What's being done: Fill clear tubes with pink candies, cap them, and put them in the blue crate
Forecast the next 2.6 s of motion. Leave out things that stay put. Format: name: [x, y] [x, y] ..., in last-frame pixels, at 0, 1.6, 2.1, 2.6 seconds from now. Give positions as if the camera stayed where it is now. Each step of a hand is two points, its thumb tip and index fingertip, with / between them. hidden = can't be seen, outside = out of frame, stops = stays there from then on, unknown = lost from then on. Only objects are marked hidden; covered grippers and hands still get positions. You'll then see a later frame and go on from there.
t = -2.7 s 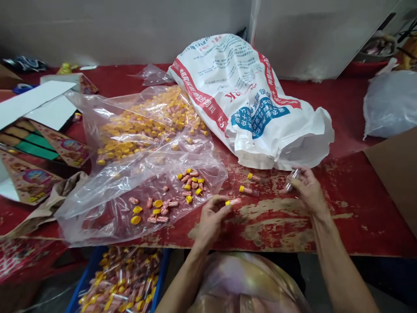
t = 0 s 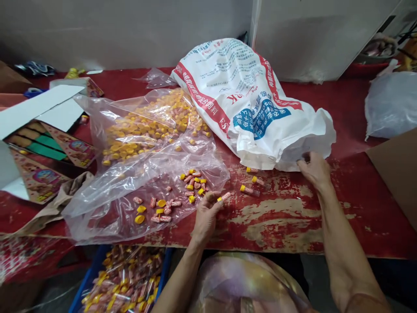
pink candy with yellow cap: [223, 197] [233, 204] [241, 218] [241, 218]
clear plastic tube: hidden [239, 207] [249, 218] [249, 218]
right hand: [299, 162]/[301, 159] [245, 213]/[240, 204] [309, 149]/[305, 149] unknown

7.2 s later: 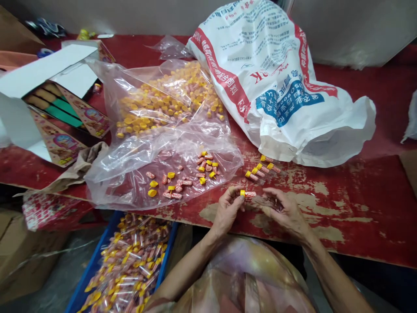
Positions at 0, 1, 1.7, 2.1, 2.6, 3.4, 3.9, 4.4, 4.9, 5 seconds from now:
pink candy with yellow cap: [248, 194] hidden [245, 188] [245, 188] [245, 188] [245, 188] [245, 188] [252, 180] [256, 180] [256, 180]
clear plastic tube: [257, 197] hidden [259, 188] stops
pink candy with yellow cap: hidden hidden hidden [188, 156] [244, 195] [257, 194] [247, 192] [237, 190] [245, 188] [245, 188]
clear plastic tube: hidden hidden hidden hidden hidden [263, 198] [259, 196] [255, 194] [251, 191] [251, 191]
pink candy with yellow cap: hidden hidden hidden hidden hidden hidden hidden hidden [166, 163] [172, 170]
left hand: [244, 195]/[243, 189] [220, 187]/[225, 191] unknown
right hand: [265, 205]/[263, 190] [253, 201]/[250, 202] [279, 174]/[275, 166] [324, 137]/[326, 140] unknown

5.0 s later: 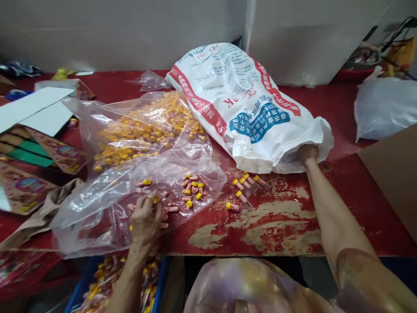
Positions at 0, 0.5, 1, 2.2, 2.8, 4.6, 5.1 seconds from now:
pink candy with yellow cap: [155, 200] [225, 218] [234, 217] hidden [226, 224] outside hidden
clear plastic tube: hidden [306, 170] [250, 221] hidden [232, 228] outside hidden
left hand: [160, 200]/[158, 193] [222, 220]/[219, 213] [230, 220]/[226, 213] unknown
right hand: [292, 143]/[295, 144] [302, 167]/[308, 164] [252, 228]/[246, 215] [227, 225]/[228, 224] [242, 224]/[235, 216] unknown

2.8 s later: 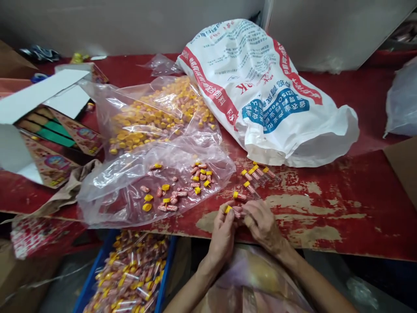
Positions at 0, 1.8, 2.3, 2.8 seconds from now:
pink candy with yellow cap: [232, 211] [139, 306] hidden hidden
clear plastic tube: [238, 215] [133, 304] hidden hidden
left hand: [233, 210]/[232, 203] [123, 289]/[127, 290] unknown

